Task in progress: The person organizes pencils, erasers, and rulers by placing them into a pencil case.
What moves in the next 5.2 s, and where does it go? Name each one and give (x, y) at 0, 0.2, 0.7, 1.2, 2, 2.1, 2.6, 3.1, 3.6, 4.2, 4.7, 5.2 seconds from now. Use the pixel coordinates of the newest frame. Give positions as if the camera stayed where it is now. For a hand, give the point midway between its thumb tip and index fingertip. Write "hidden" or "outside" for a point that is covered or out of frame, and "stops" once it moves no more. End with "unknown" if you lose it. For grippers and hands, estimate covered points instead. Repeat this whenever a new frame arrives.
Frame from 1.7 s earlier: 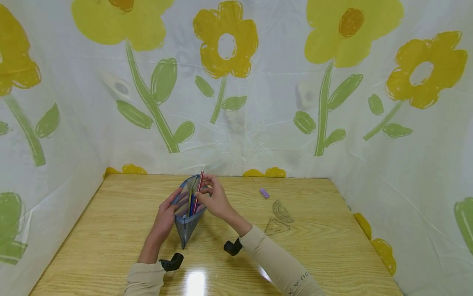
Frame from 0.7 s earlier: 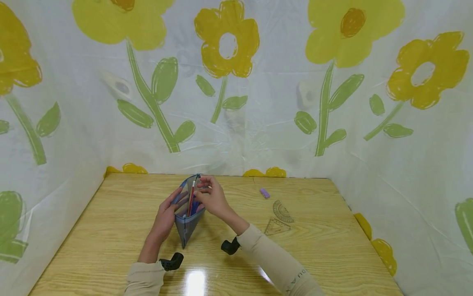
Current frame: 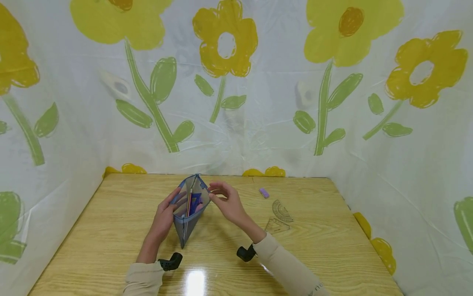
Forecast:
right hand: (207, 191) (214, 196) (226, 202) (245, 199) (260, 191) (261, 191) (262, 190) (264, 194) (265, 197) (265, 194) (261, 192) (258, 193)

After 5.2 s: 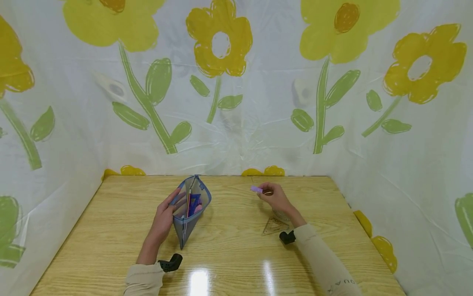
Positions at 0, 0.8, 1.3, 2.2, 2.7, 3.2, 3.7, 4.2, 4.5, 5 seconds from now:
purple eraser: (256, 189) (246, 194) (234, 197) (210, 196) (207, 200) (205, 203) hidden hidden hidden hidden
right hand: (256, 193) (246, 198) (234, 201) (210, 200) (205, 203) (203, 208) (209, 201) (222, 199) (233, 200) (256, 203)

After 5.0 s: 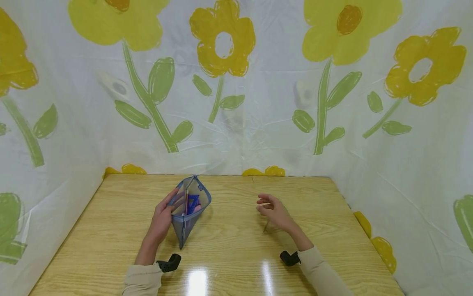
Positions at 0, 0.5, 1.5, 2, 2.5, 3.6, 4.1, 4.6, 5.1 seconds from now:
clear protractor: hidden hidden (278, 207) (277, 207) (278, 206) (273, 208) (257, 206) (244, 202) (226, 196)
right hand: (257, 202) (272, 202) (277, 207) (277, 209) (279, 208) (273, 203) (257, 204) (241, 201) (222, 193)

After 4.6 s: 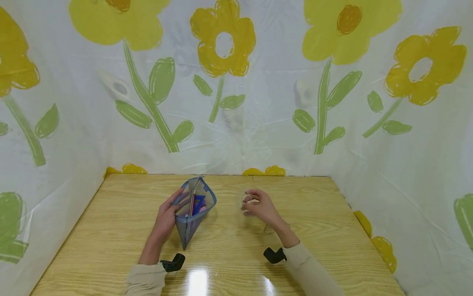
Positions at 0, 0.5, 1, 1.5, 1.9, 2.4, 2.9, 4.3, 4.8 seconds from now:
clear protractor: (245, 201) (227, 195) (213, 195) (205, 197) (202, 201) hidden hidden hidden hidden
right hand: (242, 200) (222, 192) (209, 191) (203, 191) (202, 191) (206, 192) (216, 206) (274, 224) (273, 224)

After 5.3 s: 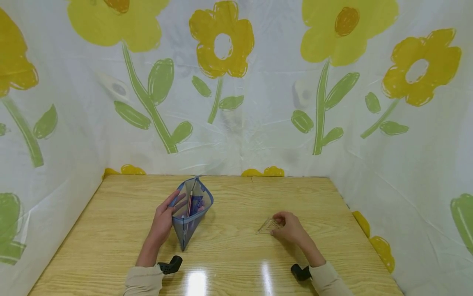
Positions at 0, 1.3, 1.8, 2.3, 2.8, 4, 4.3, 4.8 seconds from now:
clear triangle ruler: (269, 226) (267, 219) (263, 215) (247, 214) (232, 207) (208, 191) (204, 193) (200, 197)
right hand: (271, 227) (264, 223) (258, 218) (242, 219) (228, 212) (205, 188) (202, 188) (199, 193)

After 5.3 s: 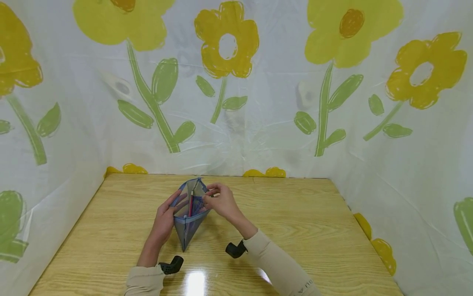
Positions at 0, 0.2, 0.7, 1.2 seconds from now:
blue mesh pencil case: (191, 214) (191, 214) (196, 214) (206, 215)
left hand: (175, 199) (175, 199) (179, 199) (196, 199)
right hand: (203, 193) (205, 192) (220, 203) (240, 215)

